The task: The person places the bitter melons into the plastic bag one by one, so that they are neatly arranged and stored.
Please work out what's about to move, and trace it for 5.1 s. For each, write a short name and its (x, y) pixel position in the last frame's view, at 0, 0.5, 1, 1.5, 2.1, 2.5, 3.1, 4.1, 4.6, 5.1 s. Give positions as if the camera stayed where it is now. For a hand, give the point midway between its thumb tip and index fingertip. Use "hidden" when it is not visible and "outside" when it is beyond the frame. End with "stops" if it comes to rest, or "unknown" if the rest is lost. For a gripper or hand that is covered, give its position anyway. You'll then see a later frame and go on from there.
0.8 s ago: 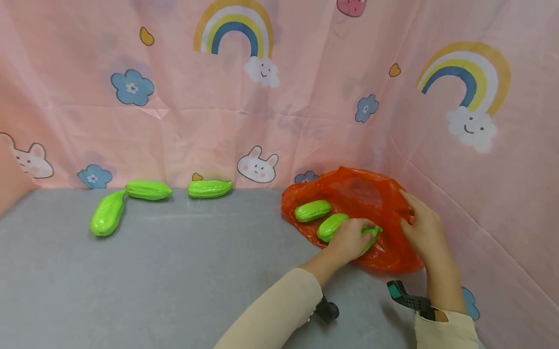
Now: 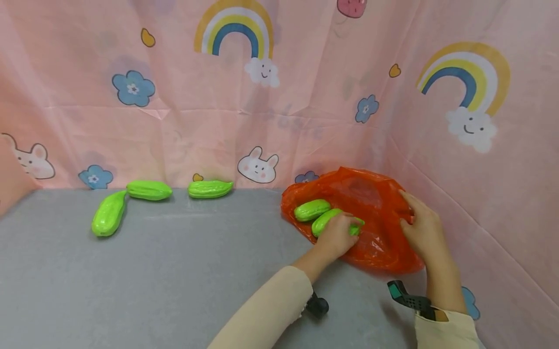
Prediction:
green bitter melon: (210, 189) (210, 189) (210, 189) (210, 189) (210, 189) (211, 188) (213, 190) (230, 199) stops
left hand: (367, 230) (356, 229) (357, 226) (326, 210) (251, 184) (235, 183) (222, 189) (237, 188) (248, 194) (247, 197)

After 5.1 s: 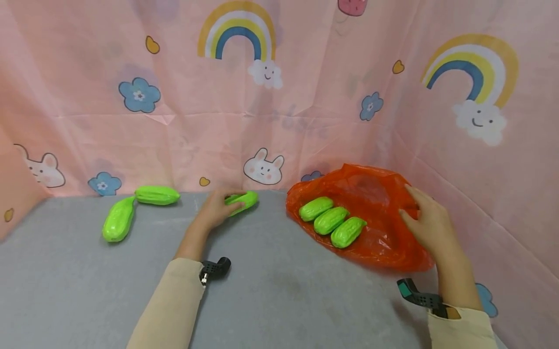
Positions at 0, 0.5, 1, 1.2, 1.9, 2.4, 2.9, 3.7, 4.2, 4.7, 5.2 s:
green bitter melon: (239, 204) (242, 205) (238, 202) (242, 198) (274, 192) (302, 184) (319, 191) (325, 204) stops
left hand: (254, 199) (253, 195) (254, 199) (255, 194) (284, 186) (311, 177) (329, 183) (338, 193) (338, 195) (338, 197) (340, 201)

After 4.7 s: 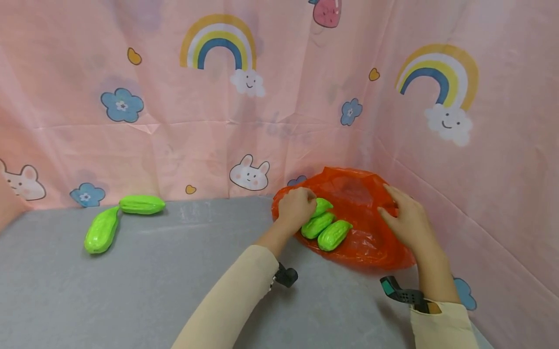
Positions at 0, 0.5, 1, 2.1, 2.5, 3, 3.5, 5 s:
left hand: (322, 200) (324, 203) (326, 204) (280, 212) (243, 215) (208, 210) (166, 197) (118, 214)

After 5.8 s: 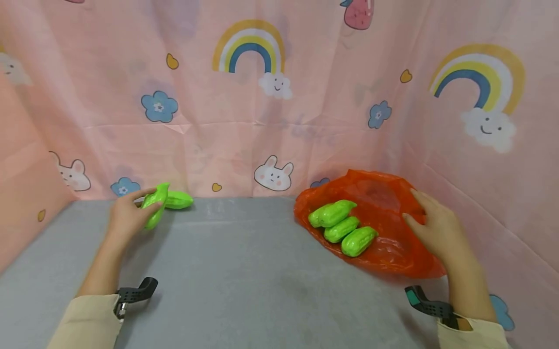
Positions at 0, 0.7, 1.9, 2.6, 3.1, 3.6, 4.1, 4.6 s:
green bitter melon: (155, 206) (219, 204) (302, 201) (337, 207) (349, 205) (356, 215) (356, 222) (356, 224)
left hand: (170, 195) (232, 198) (316, 196) (350, 206) (364, 204) (372, 213) (373, 221) (366, 214)

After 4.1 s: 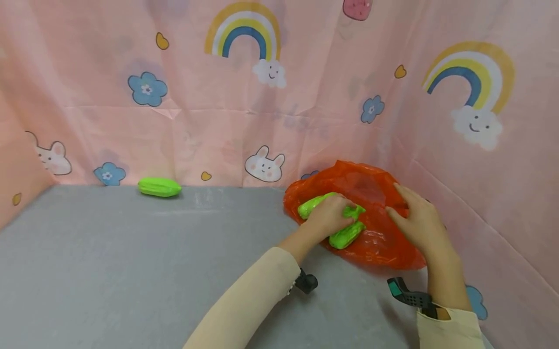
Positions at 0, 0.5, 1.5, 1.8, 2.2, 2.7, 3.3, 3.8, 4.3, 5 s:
green bitter melon: (160, 187) (160, 187) (160, 187) (160, 187) (160, 187) (162, 189) (164, 190) (167, 192) (168, 193) (194, 181)
left hand: (363, 214) (356, 208) (276, 180) (243, 173) (209, 172) (180, 177) (178, 182) (179, 185) (177, 191) (202, 179)

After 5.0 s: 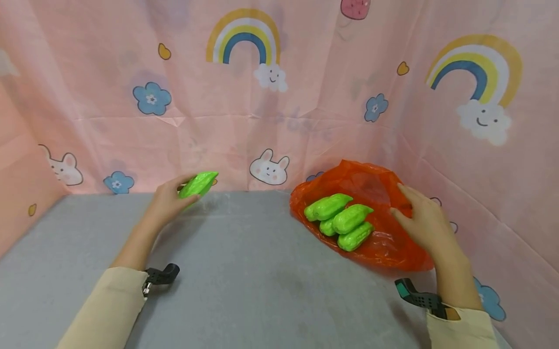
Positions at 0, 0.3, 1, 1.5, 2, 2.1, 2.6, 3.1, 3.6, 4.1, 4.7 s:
green bitter melon: (198, 186) (215, 183) (258, 168) (291, 156) (306, 153) (310, 156) (324, 167) (333, 177) (342, 188) (345, 197) (346, 199)
left hand: (207, 184) (224, 181) (267, 168) (297, 155) (314, 151) (315, 153) (329, 165) (341, 179) (348, 189) (355, 199) (355, 201)

